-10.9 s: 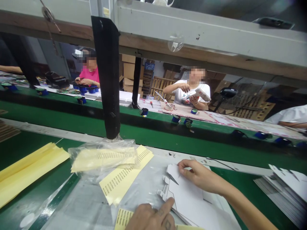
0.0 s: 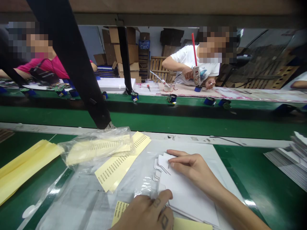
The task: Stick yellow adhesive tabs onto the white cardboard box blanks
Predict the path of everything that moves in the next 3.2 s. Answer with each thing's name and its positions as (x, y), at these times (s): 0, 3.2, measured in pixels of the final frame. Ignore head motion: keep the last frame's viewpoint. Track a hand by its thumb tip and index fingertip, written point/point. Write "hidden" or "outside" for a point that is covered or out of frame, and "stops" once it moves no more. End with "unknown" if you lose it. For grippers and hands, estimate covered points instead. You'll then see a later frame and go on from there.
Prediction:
yellow adhesive label sheet: (158, 222) (164, 189)
left hand: (164, 211)/(164, 222) (152, 187)/(157, 187)
right hand: (170, 164)/(166, 163) (177, 183)/(165, 185)

